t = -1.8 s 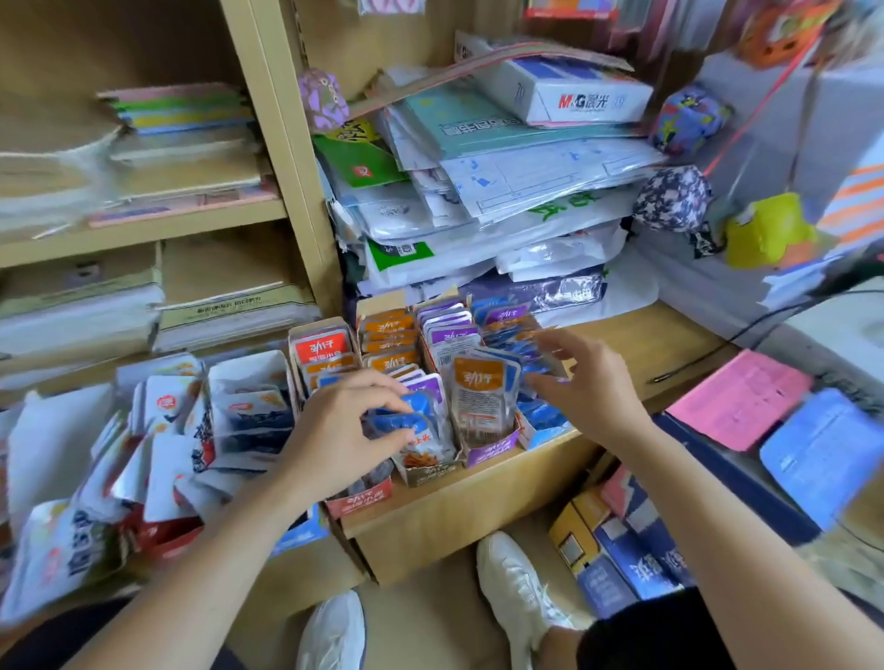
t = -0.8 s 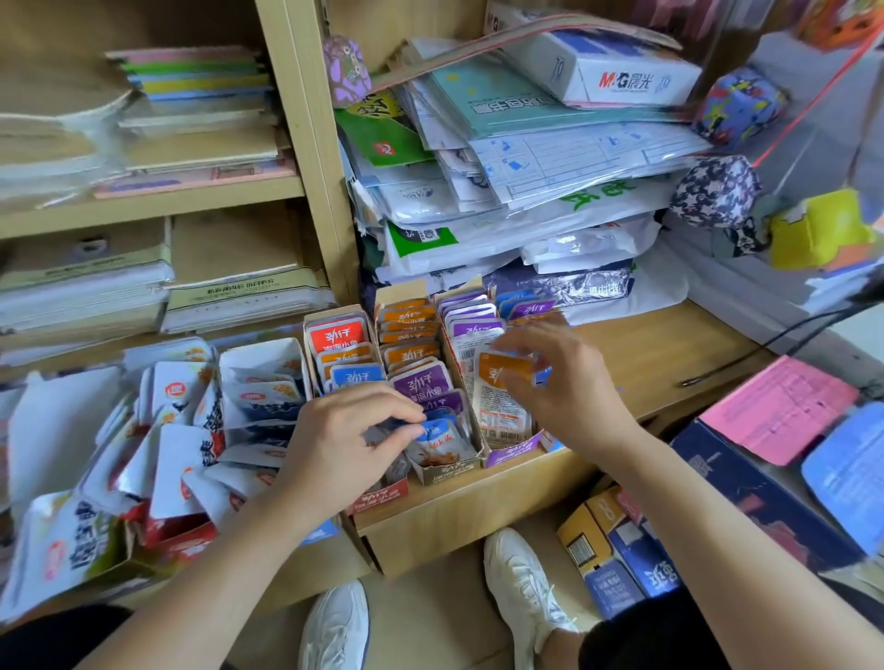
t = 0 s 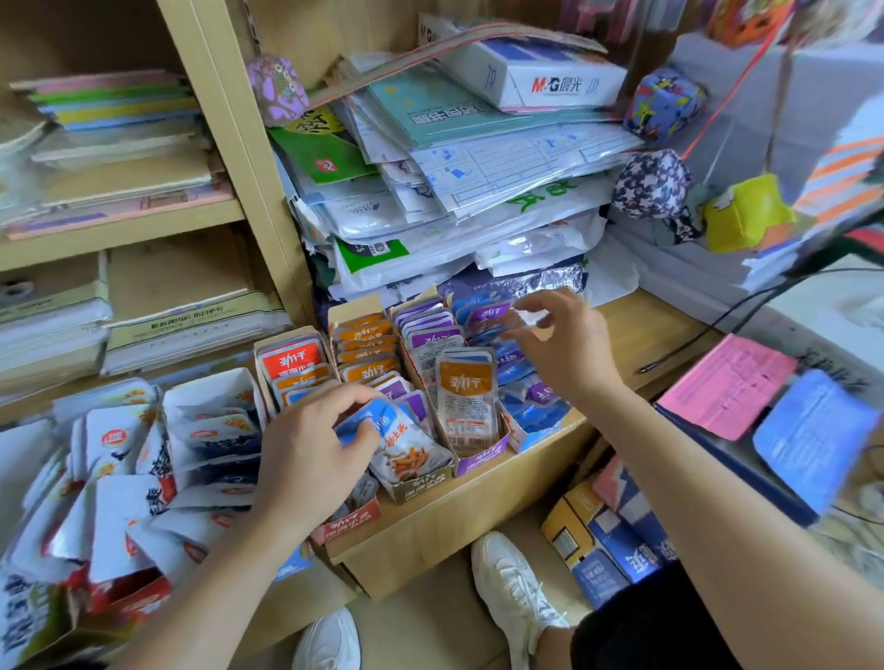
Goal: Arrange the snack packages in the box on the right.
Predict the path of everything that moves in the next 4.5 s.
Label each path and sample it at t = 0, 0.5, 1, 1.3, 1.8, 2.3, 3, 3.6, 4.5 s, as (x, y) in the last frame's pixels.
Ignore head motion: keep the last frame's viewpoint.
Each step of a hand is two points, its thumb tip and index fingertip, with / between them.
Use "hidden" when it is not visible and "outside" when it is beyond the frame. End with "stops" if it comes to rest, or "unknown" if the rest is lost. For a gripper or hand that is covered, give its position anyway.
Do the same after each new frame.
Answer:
bunch of blue snack packets: (398, 442) (398, 443) (406, 433) (404, 435) (413, 452) (408, 448) (398, 474) (405, 462) (399, 479)
orange snack packet: hidden (504, 318) (416, 290) (389, 309) (367, 343) (371, 342) hidden hidden hidden
orange snack packet: (467, 398) (467, 398) (467, 398) (467, 398) (467, 398) (465, 395) (382, 344) (373, 346) (373, 346)
orange snack packet: hidden hidden hidden hidden (375, 398) (375, 398) (375, 398) (375, 398) (387, 429)
left hand: (364, 419)/(381, 405) (366, 422)/(380, 411) (414, 422)/(391, 376) (422, 436)/(401, 381) (428, 472)/(415, 418) (424, 456)/(414, 406) (411, 488)/(406, 428) (415, 473)/(398, 424) (406, 483)/(400, 446)
right hand: (515, 317)/(516, 303) (538, 295)/(528, 286) (476, 285)/(474, 273) (451, 296)/(446, 285) (402, 335)/(379, 332) (478, 374)/(471, 355) (419, 319)/(417, 317) (420, 379)/(403, 380) (408, 400)/(394, 392)

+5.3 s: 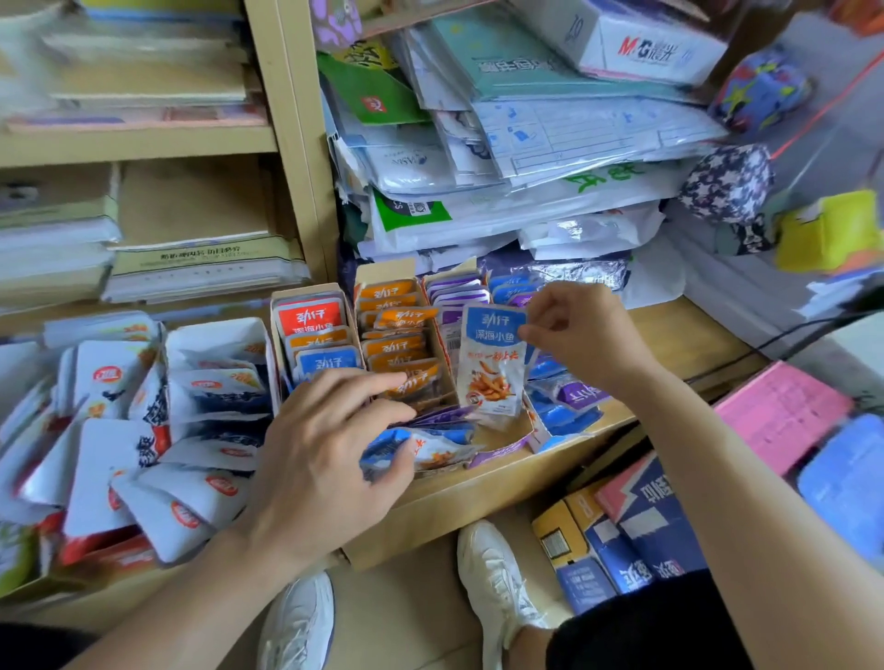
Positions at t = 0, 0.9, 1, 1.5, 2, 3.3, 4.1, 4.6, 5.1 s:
bunch of blue snack packets: (421, 449) (448, 442) (448, 442) (445, 437) (456, 451) (448, 434) (433, 444) (421, 443) (420, 440)
blue snack packet: (492, 359) (559, 306) (548, 319) (531, 341) (531, 341) hidden hidden hidden hidden
orange snack packet: hidden hidden hidden hidden hidden (510, 287) (473, 275) (407, 353) (411, 362)
purple snack packet: hidden (526, 298) (526, 298) (526, 298) (521, 313) (482, 258) (442, 241) (387, 313) (424, 291)
left hand: (407, 437)/(403, 417) (411, 429)/(402, 412) (411, 428)/(402, 411) (412, 424)/(403, 409) (425, 442)/(420, 416) (436, 445)/(420, 350) (427, 461)/(412, 395) (421, 454)/(408, 389) (427, 449)/(412, 384)
right hand: (522, 329)/(533, 323) (608, 299)/(604, 294) (597, 312)/(590, 309) (571, 322)/(543, 314) (541, 320)/(534, 305) (559, 260)/(564, 257) (525, 258)/(527, 253) (445, 336)/(438, 339) (476, 290)/(473, 286)

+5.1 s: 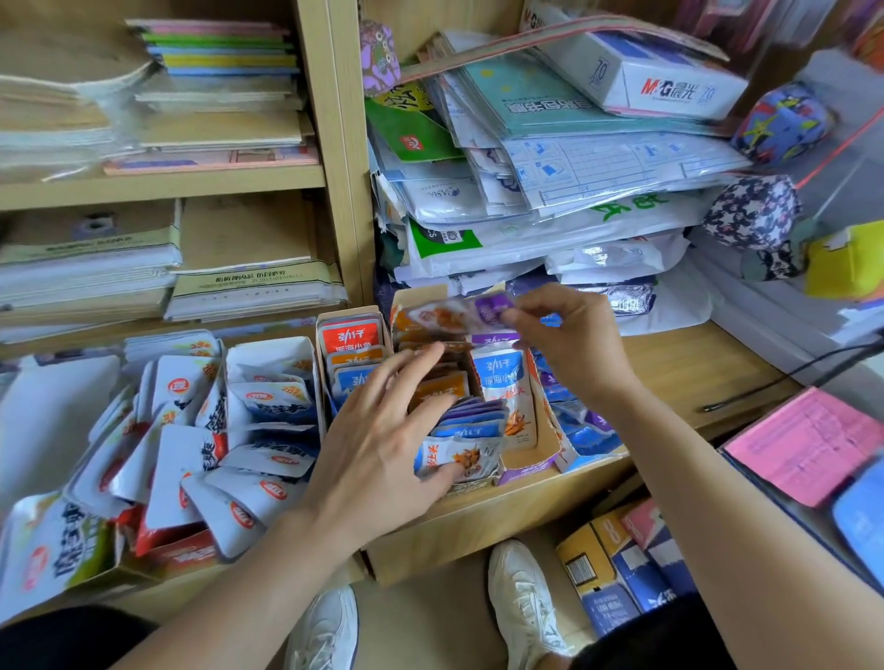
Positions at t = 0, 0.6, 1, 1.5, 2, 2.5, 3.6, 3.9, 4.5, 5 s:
bunch of blue snack packets: (463, 450) (474, 437) (497, 427) (493, 453) stops
purple snack packet: (463, 315) (533, 306) (554, 284) (572, 292) (527, 368) (525, 397) stops
blue snack packet: (506, 392) (506, 392) (506, 392) (520, 410) (531, 444) hidden (497, 654) stops
blue snack packet: hidden hidden hidden hidden hidden (544, 433) (551, 376) (585, 346) (545, 338) (610, 298)
orange snack packet: hidden hidden hidden hidden hidden (522, 417) (516, 353) (439, 284) (434, 310) (442, 323)
left hand: (460, 462)/(446, 400) (465, 452)/(440, 384) (508, 453)/(478, 348) (529, 430)/(498, 361) (522, 427)/(523, 431) (501, 429)/(512, 405) (483, 376)/(482, 370) (396, 289)/(400, 284) (418, 320)/(442, 269) (426, 329)/(438, 314)
right hand: (508, 313)/(505, 309) (582, 288)/(579, 281) (595, 272)/(598, 266) (611, 282)/(603, 281) (534, 336)/(521, 327) (555, 473)/(523, 419) (579, 365)/(568, 356) (610, 338)/(607, 329) (568, 328)/(565, 318) (648, 300)/(648, 288)

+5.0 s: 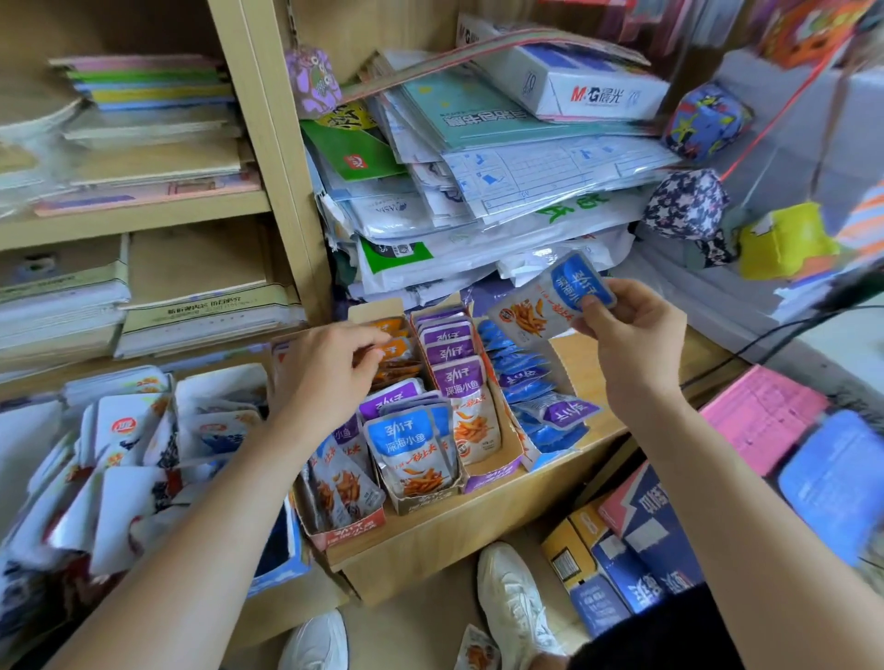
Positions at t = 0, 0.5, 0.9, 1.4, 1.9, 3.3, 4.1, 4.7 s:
bunch of blue snack packets: (413, 450) (427, 450) (420, 451) (430, 454) stops
blue snack packet: (552, 300) (576, 293) (547, 343) stops
purple snack packet: (561, 410) (561, 410) (561, 410) (552, 414) (605, 321) (474, 419) (479, 435) hidden
bunch of purple snack packets: hidden hidden hidden hidden (596, 417) (522, 424) (542, 427) (530, 423)
left hand: (380, 344)/(390, 329) (431, 415)/(420, 356) (420, 436)/(410, 366) (430, 430)/(426, 371) (563, 433)/(561, 410) (480, 373)/(478, 378) (457, 381)/(468, 362) (457, 416)/(483, 426)
right hand: (588, 298)/(585, 287) (614, 293)/(604, 284) (560, 336)/(561, 312) (534, 370)/(531, 366) (652, 312)/(655, 315) (481, 446)/(483, 374) (506, 457)/(491, 417) (493, 439)/(497, 364)

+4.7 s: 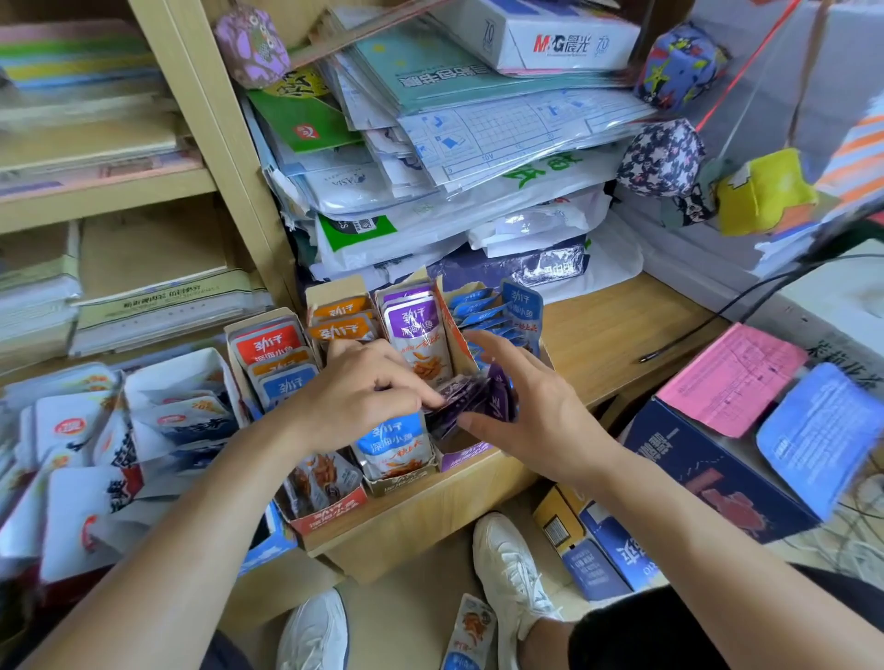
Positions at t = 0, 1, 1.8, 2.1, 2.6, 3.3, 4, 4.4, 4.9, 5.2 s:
bunch of blue snack packets: (395, 445) (389, 524) (379, 507) (377, 507) (371, 499) (397, 498) (378, 445) (538, 366) (539, 327) (541, 320)
bunch of purple snack packets: (477, 398) (463, 405) (474, 416) (474, 416) (474, 416) (474, 416) (474, 416) (474, 416) (474, 416) (492, 404)
purple snack packet: hidden (380, 517) (465, 363) (408, 387) (408, 387) hidden hidden hidden hidden hidden
purple snack packet: hidden hidden (408, 464) (402, 465) (391, 457) (433, 369) (432, 374) (420, 368) stops
left hand: (421, 393)/(450, 403) (387, 525)/(388, 511) (369, 496)/(373, 485) (361, 500)/(359, 496) (350, 495)/(351, 501) (365, 513)/(371, 502) (324, 449)/(323, 444) (421, 438)/(406, 380) (453, 475)/(447, 408) (495, 481)/(514, 418)
right hand: (462, 414)/(464, 338) (474, 447)/(478, 384) (533, 338)/(522, 345) (475, 378)/(496, 345) (401, 471)/(402, 470) (486, 365)/(476, 354) (454, 389)/(436, 355) (544, 376)/(549, 352) (550, 336)/(559, 365) (545, 360)/(545, 315)

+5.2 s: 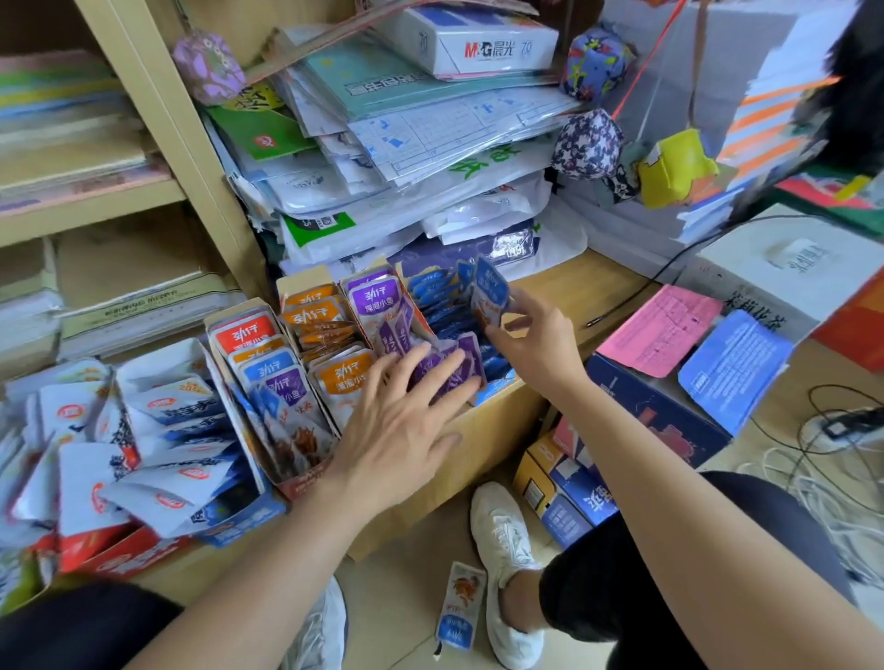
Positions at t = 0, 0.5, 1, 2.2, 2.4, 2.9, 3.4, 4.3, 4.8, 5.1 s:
blue snack packet: (461, 605) (461, 605) (455, 603) (429, 560) (424, 557) (465, 295) (470, 283) (480, 300) stops
bunch of purple snack packets: (449, 365) (442, 367) (442, 367) (442, 367) (442, 367) (442, 367) (442, 367) (412, 366) stops
left hand: (456, 431)/(468, 374) (415, 443)/(426, 421) (413, 627)/(414, 631) (346, 515)/(331, 435) (348, 504)/(336, 436) (332, 403)/(339, 386) (346, 384)/(341, 371) (386, 383)/(380, 368) (391, 370)/(385, 327) (389, 369)/(377, 333)
right hand: (493, 324)/(490, 286) (508, 406)/(509, 380) (464, 612)/(466, 600) (417, 601)/(419, 540) (421, 607)/(418, 519) (476, 300)/(484, 268) (496, 324)/(498, 289) (430, 392)/(418, 330) (426, 409)/(411, 355) (433, 385)/(432, 355)

